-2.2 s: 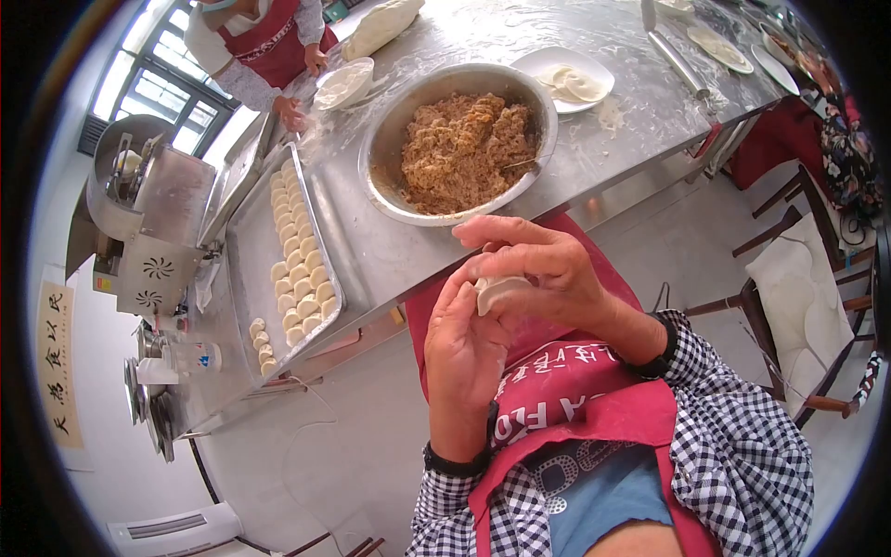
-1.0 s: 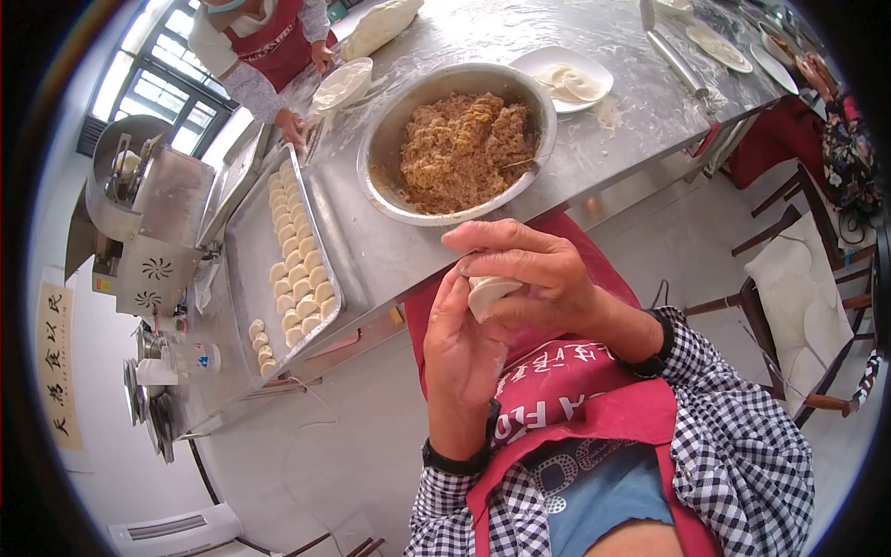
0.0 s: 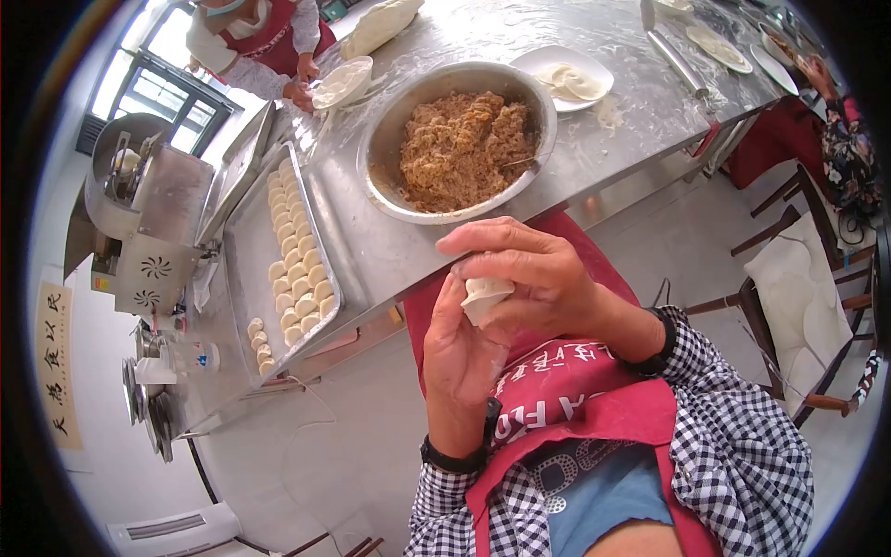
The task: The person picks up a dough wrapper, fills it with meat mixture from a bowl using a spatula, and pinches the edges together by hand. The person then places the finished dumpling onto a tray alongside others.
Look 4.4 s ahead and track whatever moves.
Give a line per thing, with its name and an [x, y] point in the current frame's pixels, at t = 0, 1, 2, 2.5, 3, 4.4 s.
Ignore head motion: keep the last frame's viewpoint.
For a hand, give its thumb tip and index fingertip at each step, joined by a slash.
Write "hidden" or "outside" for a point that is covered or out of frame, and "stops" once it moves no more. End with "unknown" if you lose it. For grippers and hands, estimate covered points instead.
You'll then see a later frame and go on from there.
left hand: [445, 285]/[472, 252] [446, 284]/[489, 256] [450, 277]/[495, 251] [452, 277]/[496, 252] [458, 279]/[502, 257] [445, 275]/[494, 248]
right hand: [476, 302]/[472, 287] [493, 306]/[494, 297] [498, 308]/[499, 299] [496, 309]/[495, 300] [493, 298]/[494, 292] [489, 306]/[487, 291]

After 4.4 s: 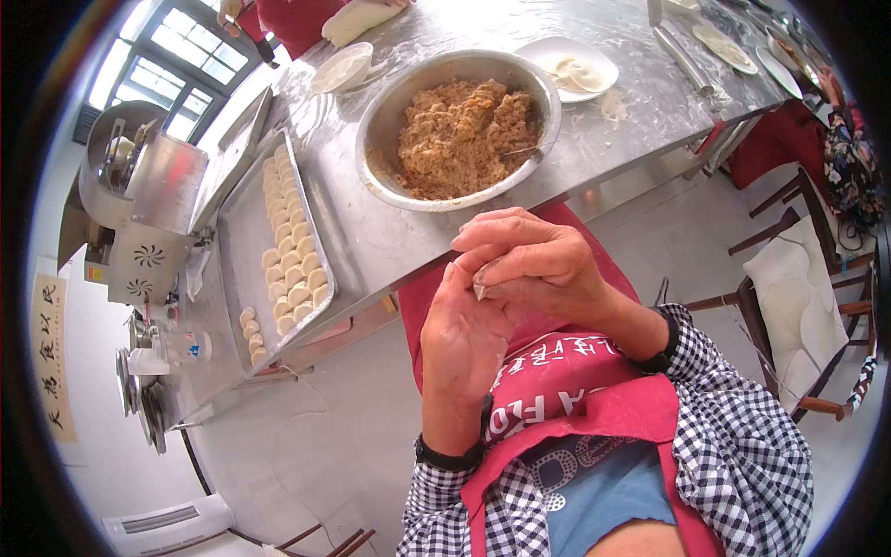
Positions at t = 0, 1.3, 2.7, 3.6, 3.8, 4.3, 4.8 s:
left hand: [444, 263]/[496, 237] [434, 268]/[473, 237] [440, 269]/[471, 237] [423, 278]/[469, 239] [432, 275]/[478, 237] [430, 275]/[476, 239] [436, 274]/[485, 241]
right hand: [490, 297]/[489, 281] [478, 280]/[471, 262] [476, 300]/[468, 277] [480, 315]/[471, 281] [482, 312]/[475, 284] [485, 301]/[486, 284] [489, 309]/[486, 293]

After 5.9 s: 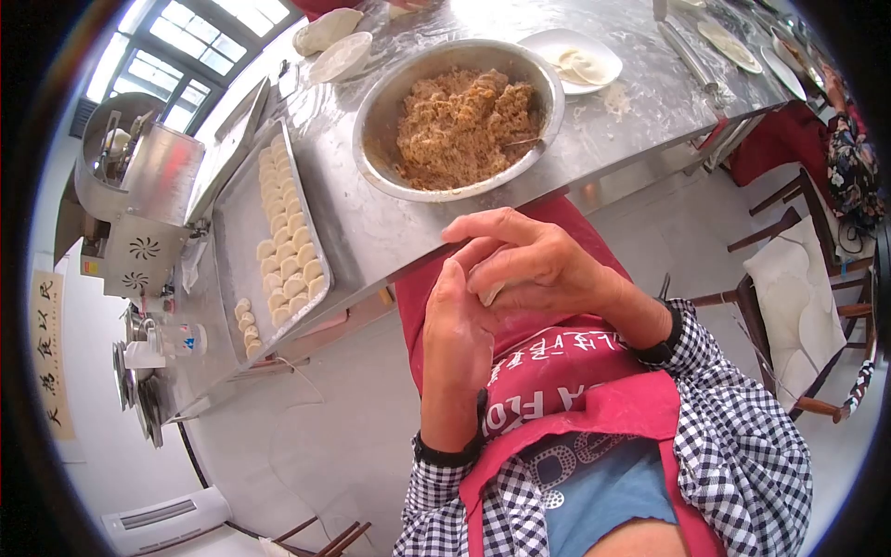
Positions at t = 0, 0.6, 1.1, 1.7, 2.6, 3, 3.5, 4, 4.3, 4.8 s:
folded white dumpling: [493, 292] [493, 283] [480, 281] [442, 281] [234, 248] [265, 238] hidden hidden hidden hidden
left hand: [443, 257]/[494, 233] [424, 261]/[484, 233] [415, 264]/[465, 237] [393, 268]/[424, 238] [229, 243]/[229, 235] [259, 233]/[261, 227] [261, 244]/[264, 231] [257, 241]/[253, 229] [238, 232]/[235, 222] [266, 235]/[271, 217]
right hand: [489, 308]/[485, 294] [483, 293]/[475, 269] [469, 293]/[463, 271] [422, 271]/[409, 253] [538, 161]/[523, 130] [583, 133]/[569, 110] [606, 82]/[599, 68] [595, 54]/[588, 48] [584, 58]/[578, 62] [588, 63]/[584, 64]

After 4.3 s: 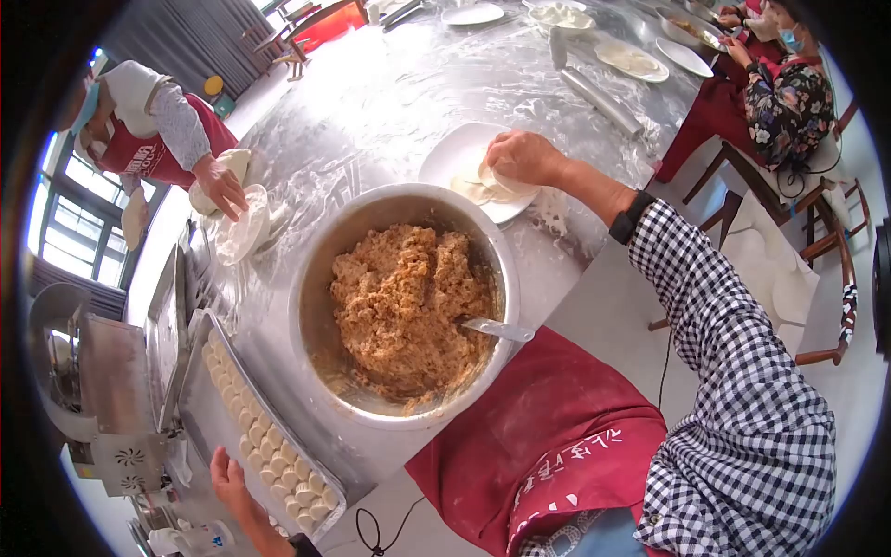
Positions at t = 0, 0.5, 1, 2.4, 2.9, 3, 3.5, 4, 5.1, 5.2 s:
round dough wrapper: [510, 175] [515, 176] [524, 172] [475, 364] [445, 428] [443, 429] [440, 444] [447, 451] [439, 442] [439, 441]
flat metal spatula: [497, 329] [497, 329] [497, 329] [497, 329] [497, 329] [497, 329] [478, 326] [480, 324] [461, 352] [461, 349]
left hand: [232, 461]/[221, 448] [294, 505]/[282, 482] [348, 482]/[340, 457] [445, 425]/[416, 386] [441, 435]/[427, 411] [439, 435]/[425, 412] [432, 450]/[419, 421] [443, 448]/[436, 431] [403, 450]/[411, 428] [405, 449]/[411, 427]
right hand: [499, 162]/[492, 166] [503, 163]/[498, 163] [511, 145]/[509, 144] [448, 341]/[432, 330] [499, 333]/[487, 315] [519, 344]/[505, 321] [482, 339]/[477, 332] [481, 327]/[476, 325] [467, 335]/[463, 331] [467, 333]/[463, 329]

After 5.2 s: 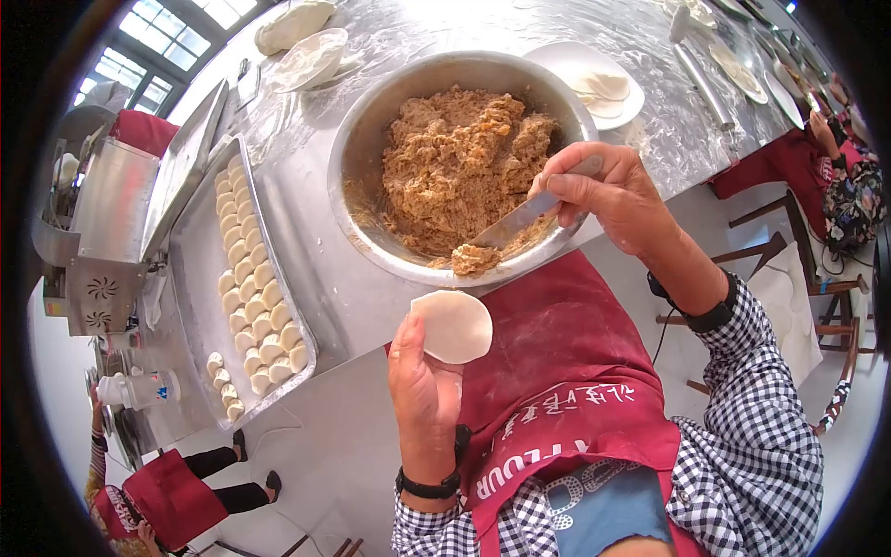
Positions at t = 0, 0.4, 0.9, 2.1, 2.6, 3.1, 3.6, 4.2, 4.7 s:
round dough wrapper: [452, 326] [459, 326] [447, 332] [453, 305] [460, 309] [466, 315] stops
flat metal spatula: [526, 213] [523, 219] [488, 341] [565, 262] [544, 280] [534, 278] [545, 277] [542, 294] [543, 295]
left hand: [411, 318]/[426, 297] [414, 313]/[435, 291] [396, 326]/[428, 299] [401, 303]/[430, 270] [406, 303]/[440, 272] [411, 307]/[447, 274] [410, 307]/[444, 278] stops
right hand: [551, 183]/[544, 181] [569, 178]/[557, 175] [562, 357]/[556, 352] [634, 225]/[620, 213] [598, 240]/[584, 233] [593, 234]/[579, 227] [602, 238]/[588, 232] [598, 251]/[586, 240] [593, 257]/[581, 249]

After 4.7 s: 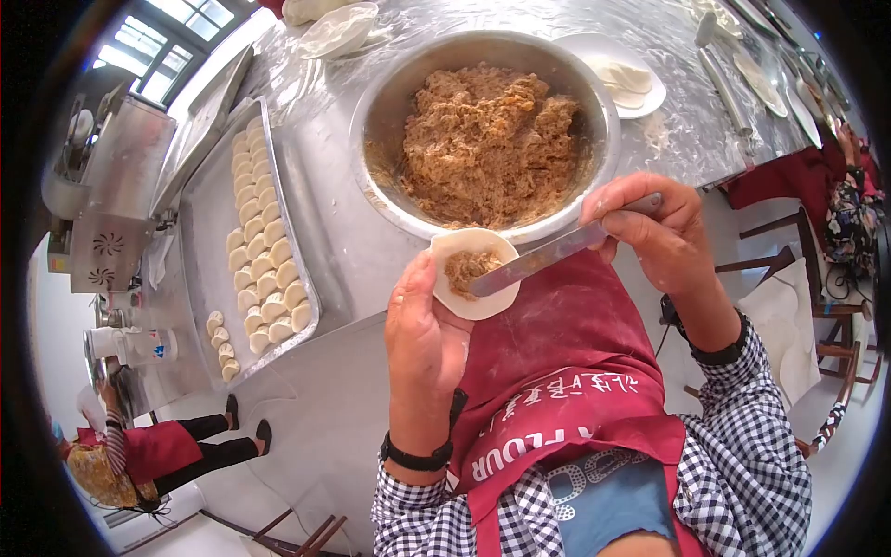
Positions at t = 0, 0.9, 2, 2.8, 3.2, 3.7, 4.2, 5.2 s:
round dough wrapper: [475, 273] [476, 292] [515, 372] [518, 382] [522, 375] [526, 379] [531, 385] [537, 379]
flat metal spatula: [560, 246] [565, 182] [608, 210] stops
left hand: [420, 258]/[453, 236] [431, 279]/[456, 256] [541, 372]/[530, 323] [543, 373]/[520, 335] [547, 373]/[519, 325] [549, 375]/[516, 321] [548, 385]/[524, 330] [549, 380]/[531, 324]
right hand: [610, 216]/[599, 208] [587, 205]/[588, 192] [550, 367]/[563, 353] [549, 378]/[563, 361] [537, 378]/[561, 342] [542, 376]/[561, 363] [542, 385]/[556, 369] [540, 376]/[558, 361]

